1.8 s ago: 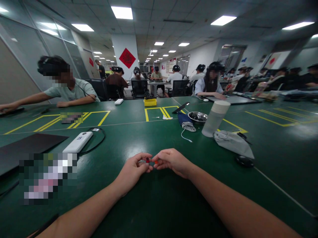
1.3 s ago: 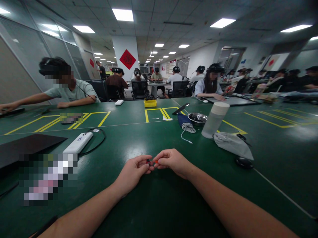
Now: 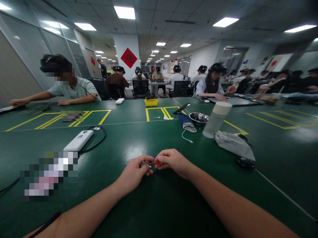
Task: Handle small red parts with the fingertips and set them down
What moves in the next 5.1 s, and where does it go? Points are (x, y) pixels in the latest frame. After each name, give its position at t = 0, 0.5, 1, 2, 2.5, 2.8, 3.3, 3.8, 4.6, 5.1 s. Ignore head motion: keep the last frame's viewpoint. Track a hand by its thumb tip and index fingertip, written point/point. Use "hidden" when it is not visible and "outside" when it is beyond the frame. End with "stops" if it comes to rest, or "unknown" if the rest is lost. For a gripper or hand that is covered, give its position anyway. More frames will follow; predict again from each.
left hand: (148, 167)/(156, 161) (149, 165)/(155, 159) (151, 165)/(154, 159) (148, 163)/(152, 155) (148, 162)/(151, 154) (148, 162)/(152, 158) (148, 165)/(154, 161) (149, 165)/(154, 161) (152, 168)/(154, 164) (152, 170)/(153, 166)
right hand: (157, 159)/(156, 162) (157, 163)/(155, 162) (156, 164)/(155, 161) (156, 164)/(154, 161) (156, 163)/(156, 159) (157, 160)/(156, 159) (158, 162)/(155, 159) (157, 164)/(153, 159) (156, 169)/(155, 164) (155, 169)/(155, 165)

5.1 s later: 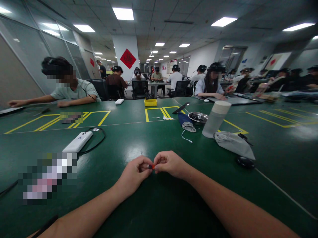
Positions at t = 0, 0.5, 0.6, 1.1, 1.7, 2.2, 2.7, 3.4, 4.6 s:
right hand: (155, 170)/(154, 166) (156, 163)/(155, 164) (156, 161)/(157, 163) (157, 166)/(154, 166) (157, 166)/(154, 166) (157, 166)/(154, 166) (155, 170)/(154, 166) (155, 170)/(155, 166) (157, 165)/(156, 164)

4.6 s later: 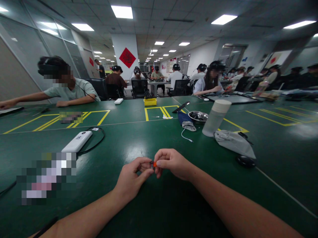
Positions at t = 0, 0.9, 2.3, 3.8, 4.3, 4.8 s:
right hand: (157, 165)/(155, 163) (155, 166)/(155, 166) (155, 170)/(154, 169) (154, 171)/(155, 166) (156, 167)/(155, 163) (156, 167)/(155, 162)

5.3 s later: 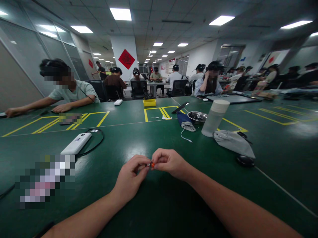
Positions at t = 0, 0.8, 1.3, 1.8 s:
left hand: (148, 168)/(151, 164) (148, 169)/(149, 157) (149, 170)/(150, 159) (148, 169)/(149, 166)

